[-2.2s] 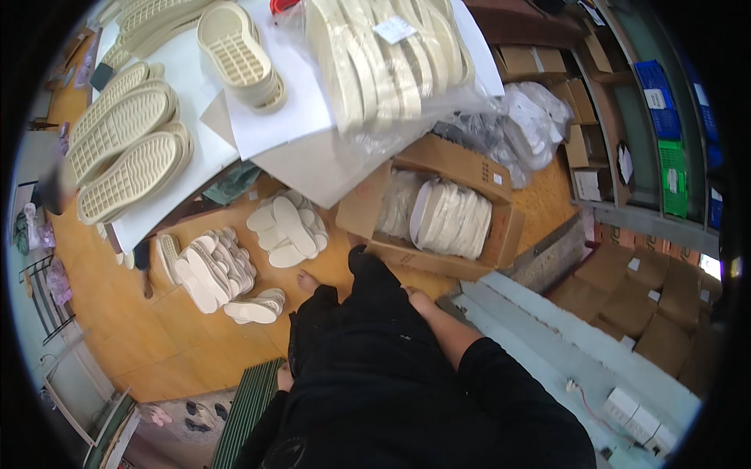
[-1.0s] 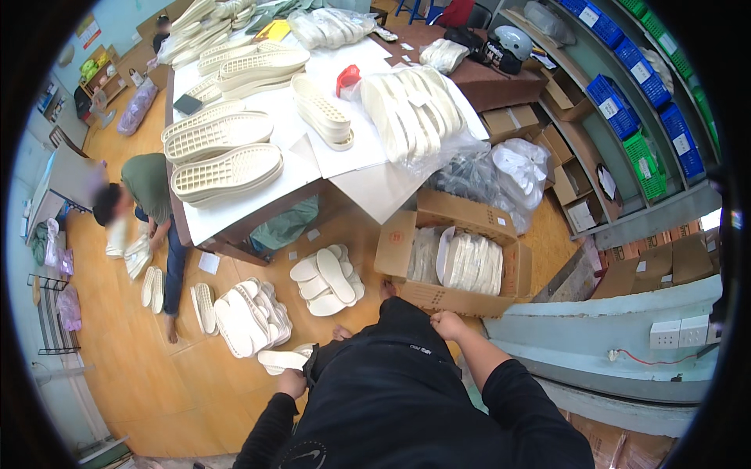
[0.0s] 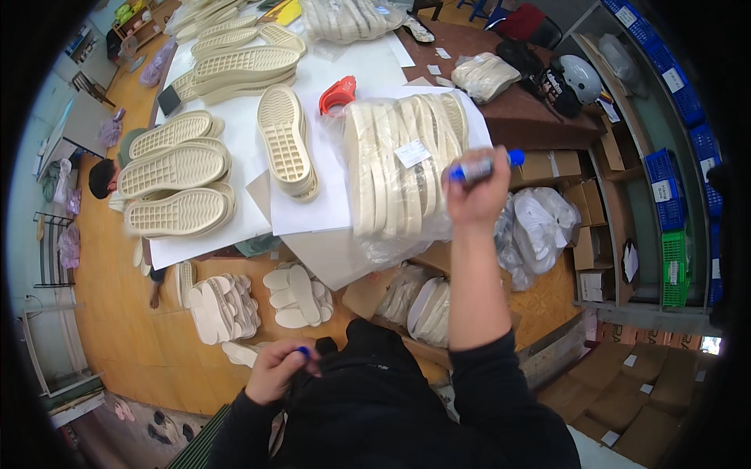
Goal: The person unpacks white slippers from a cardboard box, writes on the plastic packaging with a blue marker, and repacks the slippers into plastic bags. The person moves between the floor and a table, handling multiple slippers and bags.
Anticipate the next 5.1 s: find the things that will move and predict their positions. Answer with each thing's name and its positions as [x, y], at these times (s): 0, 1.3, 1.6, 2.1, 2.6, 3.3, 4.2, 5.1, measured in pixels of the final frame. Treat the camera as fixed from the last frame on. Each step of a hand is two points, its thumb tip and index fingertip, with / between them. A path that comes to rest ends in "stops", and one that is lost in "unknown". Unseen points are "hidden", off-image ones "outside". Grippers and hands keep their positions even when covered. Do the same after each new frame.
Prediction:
blue marker: [483, 166] [448, 145] [421, 213] [404, 260] [381, 276] [503, 213] [456, 386] [450, 331]
blue marker cap: [303, 353] [261, 354] [333, 280] [364, 287] [344, 306] hidden hidden hidden
labelled plastic bag of white soles: [405, 168] [405, 168] [405, 168] [405, 168] [405, 168] [405, 168] [410, 352] [425, 311]
left hand: [300, 348]/[313, 353] [264, 351]/[271, 349] [339, 294]/[332, 279] [372, 290]/[371, 293] [337, 290]/[356, 312] [359, 196]/[333, 177] [372, 367]/[365, 332] [409, 310]/[398, 295]
right hand: [475, 153]/[458, 161] [433, 141]/[433, 144] [415, 203]/[408, 209] [391, 264]/[387, 263] [362, 287]/[362, 284] [480, 206]/[480, 199] [443, 377]/[448, 369] [442, 332]/[449, 328]

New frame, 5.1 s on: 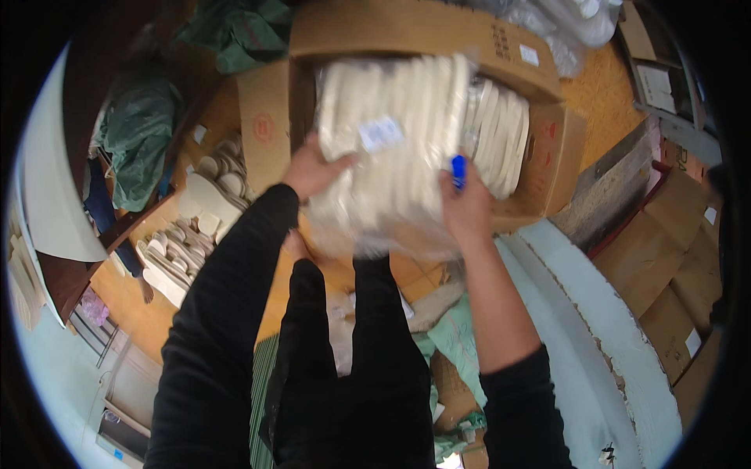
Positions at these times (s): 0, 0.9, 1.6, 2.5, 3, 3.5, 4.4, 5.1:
blue marker: [459, 174] [352, 387] hidden hidden hidden hidden hidden hidden
labelled plastic bag of white soles: [391, 147] [366, 160] stops
white slipper sole: [170, 279] [170, 279] [170, 279] [170, 279] [170, 279] [170, 279] [170, 279] [176, 312]
left hand: [353, 157]/[328, 135] [277, 388]/[289, 382] [287, 413]/[293, 407] outside outside unknown
right hand: [442, 182]/[456, 166] [351, 397]/[361, 384] [363, 385]/[370, 365] unknown

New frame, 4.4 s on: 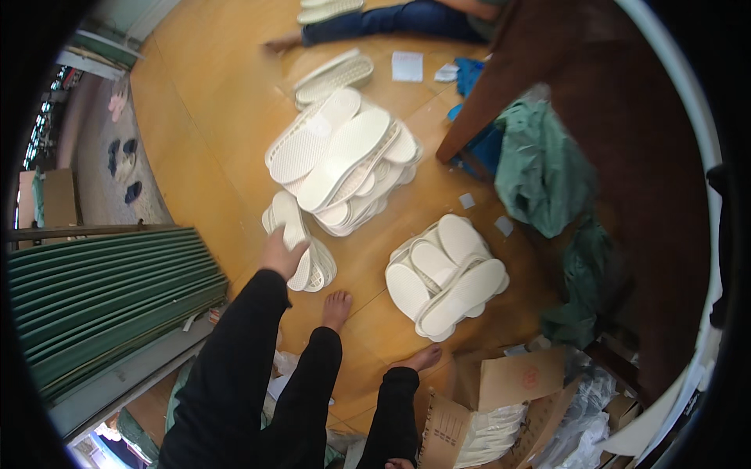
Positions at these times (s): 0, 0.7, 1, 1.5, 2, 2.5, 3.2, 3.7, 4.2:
white slipper sole: [344, 158] [281, 159] [297, 160] [298, 153] [341, 163] stops
white slipper sole: [465, 297] [465, 297] [465, 297] [465, 297] [465, 297] [480, 324] [480, 345] [461, 292] [461, 292]
left hand: [308, 243]/[280, 223] [231, 209]/[261, 204] [245, 210]/[277, 204] [252, 201]/[281, 193] [316, 295]/[309, 263] [311, 410]/[295, 361] [312, 406]/[299, 358] [315, 407]/[299, 361] [314, 382]/[303, 361]
right hand: [386, 465]/[390, 461] [364, 446]/[366, 446] [365, 445]/[367, 445] [366, 444]/[367, 444] [378, 403]/[393, 395] [459, 340]/[484, 337] [472, 366]/[480, 352] [423, 352]/[437, 343] [362, 427]/[369, 420]

